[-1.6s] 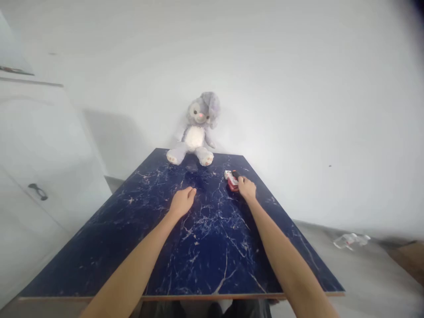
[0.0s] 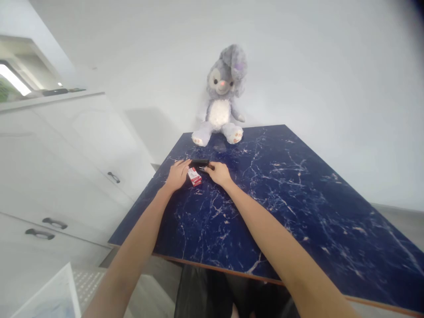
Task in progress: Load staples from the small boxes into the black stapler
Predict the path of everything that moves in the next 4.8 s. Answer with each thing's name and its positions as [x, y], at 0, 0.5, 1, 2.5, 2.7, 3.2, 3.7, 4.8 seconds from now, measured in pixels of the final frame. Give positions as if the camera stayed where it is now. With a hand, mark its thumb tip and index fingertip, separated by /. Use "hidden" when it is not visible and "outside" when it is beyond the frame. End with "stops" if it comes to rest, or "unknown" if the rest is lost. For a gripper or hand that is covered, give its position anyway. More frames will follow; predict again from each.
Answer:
black stapler: [201, 164] [200, 167] [200, 171] [204, 170] [204, 171] [207, 170] [208, 169] [212, 168]
left hand: [187, 166]/[192, 162] [194, 169]/[195, 164] [194, 171]/[196, 169] [194, 173]/[193, 171] [197, 174]/[192, 175] [205, 174]/[193, 174] [203, 176]/[194, 175] [212, 169]/[202, 163]
right hand: [207, 169]/[208, 171] [205, 171]/[206, 172] [207, 174]/[208, 173] [214, 172]/[213, 170] [213, 172]/[213, 170] [214, 172]/[213, 171] [216, 173]/[216, 173] [215, 173]/[219, 173]

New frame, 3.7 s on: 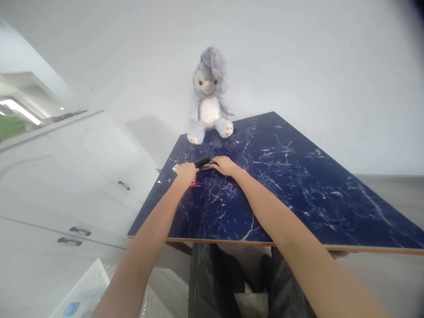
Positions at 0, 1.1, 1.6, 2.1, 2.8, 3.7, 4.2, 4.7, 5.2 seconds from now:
red and white staple box: hidden hidden hidden hidden [177, 168] [181, 167] [197, 174] [199, 175] [200, 170]
left hand: [200, 170]/[192, 170] [206, 162]/[197, 159] [207, 164]/[199, 158] [206, 162]/[201, 160] [181, 162]/[182, 164] [180, 162]/[180, 162] [194, 166]/[193, 168] [197, 170]/[195, 163] [201, 169]/[195, 162]
right hand: [211, 166]/[211, 166] [210, 165]/[214, 165] [210, 165]/[213, 164] [222, 165]/[225, 166] [213, 169]/[209, 162] [218, 160]/[215, 158] [203, 182]/[201, 176] [204, 182]/[201, 179] [208, 176]/[206, 173]

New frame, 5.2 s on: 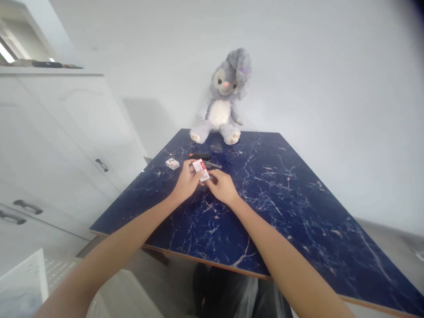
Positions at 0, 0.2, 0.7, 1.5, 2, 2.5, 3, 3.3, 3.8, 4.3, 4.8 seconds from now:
red and white staple box: [201, 170] [194, 166] [206, 174] [203, 166] [204, 170] [209, 172] [211, 169] [212, 170] [210, 170] [190, 154] [180, 165]
left hand: [202, 170]/[196, 161] [197, 169]/[192, 159] [206, 177]/[208, 166] [199, 170]/[197, 159] [203, 172]/[202, 163] [206, 175]/[206, 166] [208, 180]/[209, 166] [210, 182]/[210, 166] [209, 181]/[209, 167] [185, 159]/[182, 154] [179, 160]/[180, 161]
right hand: [207, 180]/[205, 176] [215, 179]/[209, 171] [215, 170]/[211, 173] [225, 164]/[225, 161] [218, 170]/[211, 166] [221, 164]/[222, 162] [219, 166]/[218, 164] [221, 166]/[221, 160] [221, 165]/[216, 164] [207, 180]/[207, 164] [217, 176]/[222, 163]

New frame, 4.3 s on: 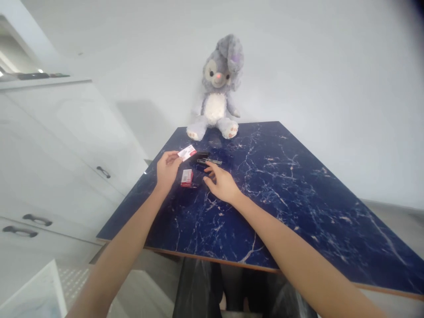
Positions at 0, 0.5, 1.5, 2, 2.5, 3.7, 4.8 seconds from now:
black stapler: [205, 159] [200, 161] [192, 160] [191, 159] [189, 159] [197, 163] [229, 171]
red and white staple box: [187, 177] [187, 177] [187, 177] [187, 177] [187, 177] [187, 177] [217, 189]
red and white staple box: [187, 153] [178, 165] hidden hidden hidden [181, 172] [219, 177]
red and white staple box: [186, 185] [186, 185] [186, 185] [186, 185] [186, 185] [186, 185] [223, 200]
left hand: [182, 159]/[179, 154] [177, 160]/[178, 161] [189, 157]/[187, 154] [186, 158]/[184, 155] [190, 166]/[186, 155] [176, 166]/[177, 161] [217, 196]/[219, 187]
right hand: [207, 177]/[206, 161] [217, 173]/[221, 159] [214, 169]/[217, 159] [210, 167]/[211, 164] [203, 171]/[203, 171] [204, 167]/[205, 158] [231, 182]/[235, 180]

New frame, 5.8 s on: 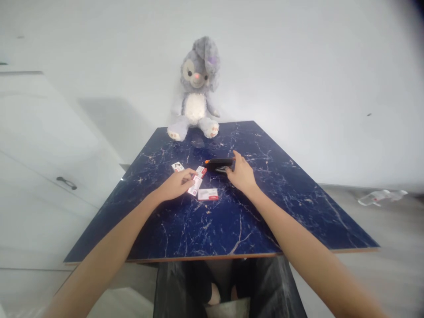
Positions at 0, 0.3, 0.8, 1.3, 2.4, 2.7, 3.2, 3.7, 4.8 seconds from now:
black stapler: [220, 164] [218, 166] [218, 166] [209, 172] [210, 174] [209, 168] stops
red and white staple box: [195, 185] [195, 185] [206, 195] [205, 192] [208, 195] [208, 183] [208, 179] [205, 175] [209, 189]
red and white staple box: [201, 172] [201, 172] [201, 172] [201, 172] [201, 172] hidden hidden hidden [191, 179]
red and white staple box: [208, 194] [213, 202] [240, 175] [219, 174] [223, 168] stops
left hand: [193, 182]/[198, 177] [195, 181]/[202, 175] [207, 197]/[214, 183] [207, 193]/[207, 177] [208, 196]/[212, 188] [202, 185]/[203, 175] [199, 182]/[200, 174] [196, 177]/[197, 171] [192, 183]/[191, 170]
right hand: [229, 168]/[232, 153] [210, 199]/[205, 188] [239, 177]/[240, 169] [225, 174]/[215, 170] [219, 179]/[213, 174] [211, 184]/[209, 177] [210, 180]/[208, 173] [210, 173]/[210, 166] [210, 182]/[210, 182]

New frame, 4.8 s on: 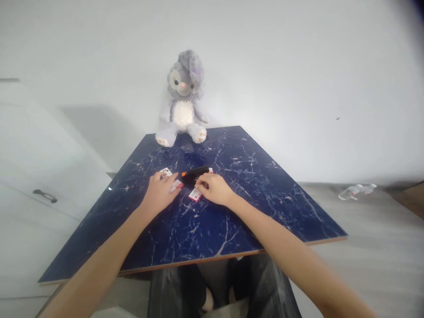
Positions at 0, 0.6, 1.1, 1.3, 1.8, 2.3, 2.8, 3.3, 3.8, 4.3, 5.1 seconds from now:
red and white staple box: [176, 185] [191, 180] [186, 189] [184, 186] [179, 181] [178, 182] [176, 178] [170, 174] [181, 180] [179, 186] [178, 190]
left hand: [180, 190]/[179, 176] [177, 183]/[181, 172] [181, 189]/[183, 182] [180, 186]/[180, 182] [173, 177]/[176, 172] [176, 181]/[176, 176] [174, 179]/[173, 173] [169, 176]/[168, 172] [180, 187]/[178, 175] [184, 190]/[184, 177] [185, 191]/[185, 186]
right hand: [197, 188]/[196, 188] [194, 185]/[194, 178] [191, 193]/[189, 184] [192, 184]/[191, 183] [198, 179]/[196, 178] [197, 184]/[193, 181] [208, 172]/[207, 173] [200, 181]/[197, 179] [200, 179]/[198, 176] [193, 188]/[189, 184] [187, 197]/[187, 193]

